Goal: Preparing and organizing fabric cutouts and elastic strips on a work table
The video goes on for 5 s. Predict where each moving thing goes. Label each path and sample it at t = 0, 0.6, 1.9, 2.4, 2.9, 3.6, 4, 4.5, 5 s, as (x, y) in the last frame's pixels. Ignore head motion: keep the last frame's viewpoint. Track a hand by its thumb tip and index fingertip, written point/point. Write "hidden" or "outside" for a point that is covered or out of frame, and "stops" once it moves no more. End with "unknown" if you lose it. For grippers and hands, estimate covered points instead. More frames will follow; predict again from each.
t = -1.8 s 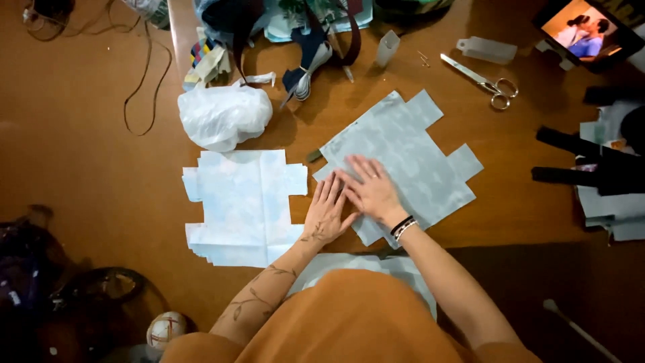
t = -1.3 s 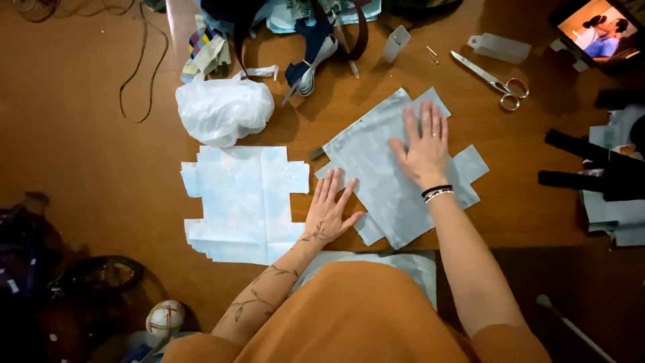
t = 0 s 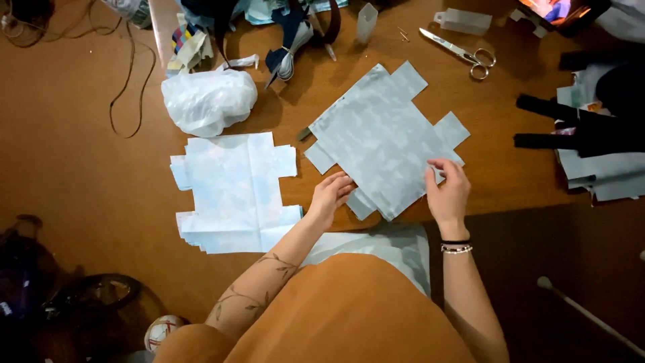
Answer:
green leaf-print fabric piece with grey lining: (386, 141) (385, 142) (401, 135) (381, 153) (380, 168) (400, 169) (397, 171) stops
left hand: (348, 178)/(344, 174) (342, 175)/(343, 172) (377, 141)/(379, 147) (389, 187)/(385, 166) (330, 185)/(298, 129) (355, 148)/(348, 145) (348, 151)/(340, 146) stops
right hand: (429, 171)/(429, 164) (388, 192)/(387, 185) (449, 163)/(452, 155) (421, 166)/(407, 152) (439, 168)/(421, 166) (453, 151)/(457, 147) stops

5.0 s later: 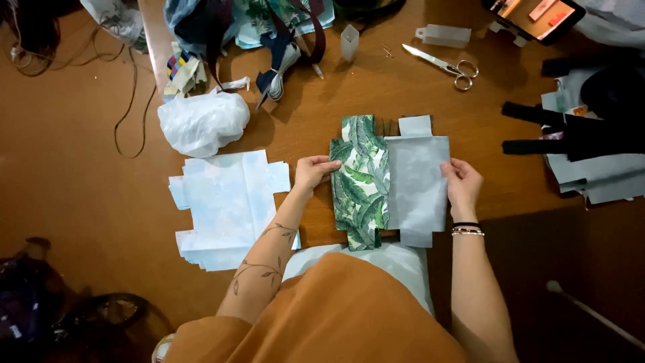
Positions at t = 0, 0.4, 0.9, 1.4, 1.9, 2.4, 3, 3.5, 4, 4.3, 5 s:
green leaf-print fabric piece with grey lining: (389, 184) (389, 184) (389, 185) (391, 176) (400, 191) (380, 183) (377, 185) (371, 185) (372, 181) (373, 179) (375, 172)
left hand: (342, 164)/(333, 161) (341, 164)/(332, 160) (386, 182)/(363, 180) (403, 188)/(390, 194) (370, 176)/(367, 177) (321, 172)/(316, 175) (350, 154)/(352, 126) (357, 158)/(339, 139) (345, 145)/(346, 129) (361, 178)/(359, 146) (318, 167)/(306, 152)
right hand: (443, 163)/(450, 160) (443, 163)/(449, 160) (441, 161)/(447, 161) (445, 158)/(445, 161) (466, 159)/(428, 160) (426, 173)/(431, 172) (410, 156)/(432, 129) (410, 152)/(413, 139) (400, 155)/(403, 139) (369, 168)/(380, 144) (433, 169)/(451, 159)

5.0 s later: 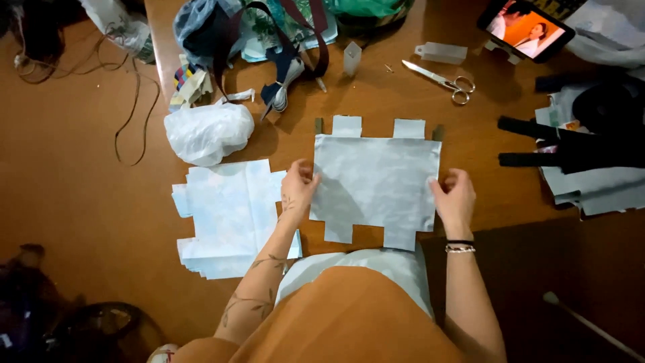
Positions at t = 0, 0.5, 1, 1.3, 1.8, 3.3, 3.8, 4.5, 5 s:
green leaf-print fabric piece with grey lining: (375, 183) (376, 183) (375, 166) (373, 179) (375, 183) stops
left hand: (319, 177)/(307, 162) (338, 170)/(326, 159) (364, 164)/(364, 163) (356, 161)/(361, 164) (348, 177)/(342, 167) (361, 180)/(355, 168) (353, 177)/(345, 165) (378, 194)/(379, 166) (374, 188)/(375, 160)
right hand: (431, 180)/(448, 171) (418, 183)/(427, 172) (356, 197)/(358, 180) (398, 172)/(426, 150) (400, 183)/(414, 172) (426, 184)/(430, 184) (419, 182)/(422, 182) (384, 183)/(385, 166) (383, 180)/(394, 160)

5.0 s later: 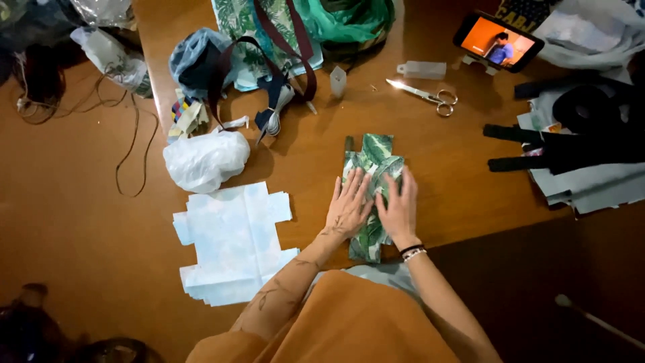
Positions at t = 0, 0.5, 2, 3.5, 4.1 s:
green leaf-print fabric piece with grey lining: (373, 194) (370, 198) (626, 103) (404, 166) (191, 104)
blue plastic bag with dark contents: (202, 61) (202, 61) (202, 61) (202, 61) (210, 41)
left hand: (370, 201)/(368, 174) (346, 208)/(337, 190) (494, 200)/(484, 191) (399, 186)/(388, 178) (190, 129)/(185, 125)
right hand: (378, 192)/(387, 173) (380, 195)/(396, 186) outside (429, 187)/(425, 173) (234, 74)/(219, 50)

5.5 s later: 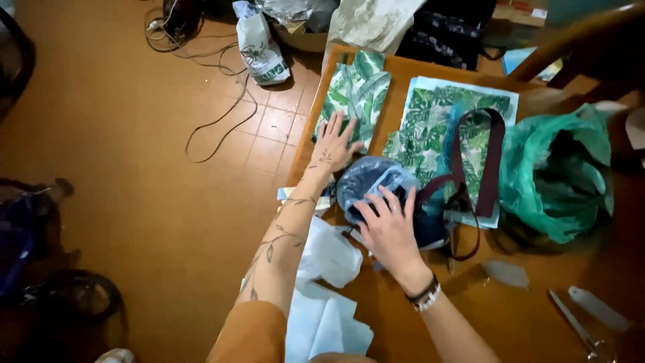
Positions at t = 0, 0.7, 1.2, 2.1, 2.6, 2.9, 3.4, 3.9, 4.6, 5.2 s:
green leaf-print fabric piece with grey lining: (355, 101) (345, 154) stops
stack of pale blue fabric cutouts: (324, 325) (299, 359) (313, 356) outside outside outside outside outside outside outside
left hand: (361, 144)/(355, 118) outside/(377, 347) outside outside outside/(391, 362) outside outside outside outside outside
right hand: (364, 228)/(358, 208) outside outside outside outside outside outside outside outside outside

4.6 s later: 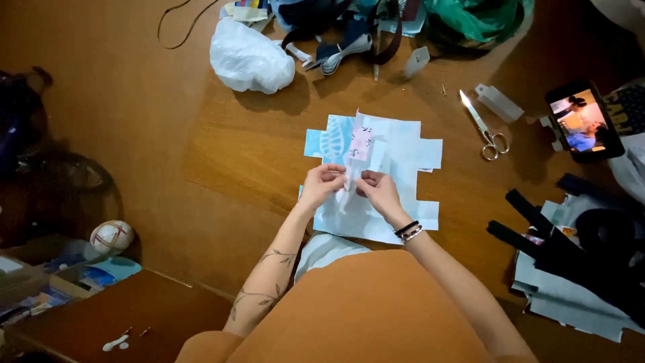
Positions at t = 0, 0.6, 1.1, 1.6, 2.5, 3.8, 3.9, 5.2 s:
stack of pale blue fabric cutouts: (383, 182) (389, 185) (379, 182) (356, 179) (401, 187) stops
stack of lilac patterned fabric cutouts: (331, 146) (341, 159) (285, 158) (262, 157) stops
white plastic bag: (251, 57) (251, 57) (251, 57) (251, 57) (251, 57) (243, 56) (240, 58) (306, 151)
left hand: (344, 179)/(343, 169) (342, 175)/(330, 172) (262, 155)/(255, 154) (323, 159)/(321, 151) (339, 175)/(338, 163) (270, 82)/(262, 61) (258, 78)/(247, 63) (302, 156)/(302, 149)
right hand: (352, 182)/(354, 179) (364, 187)/(362, 186) (367, 197)/(367, 197) (333, 183)/(338, 187) (376, 216)/(385, 188) (317, 179)/(312, 171) (321, 172)/(316, 165) (319, 177)/(315, 171)

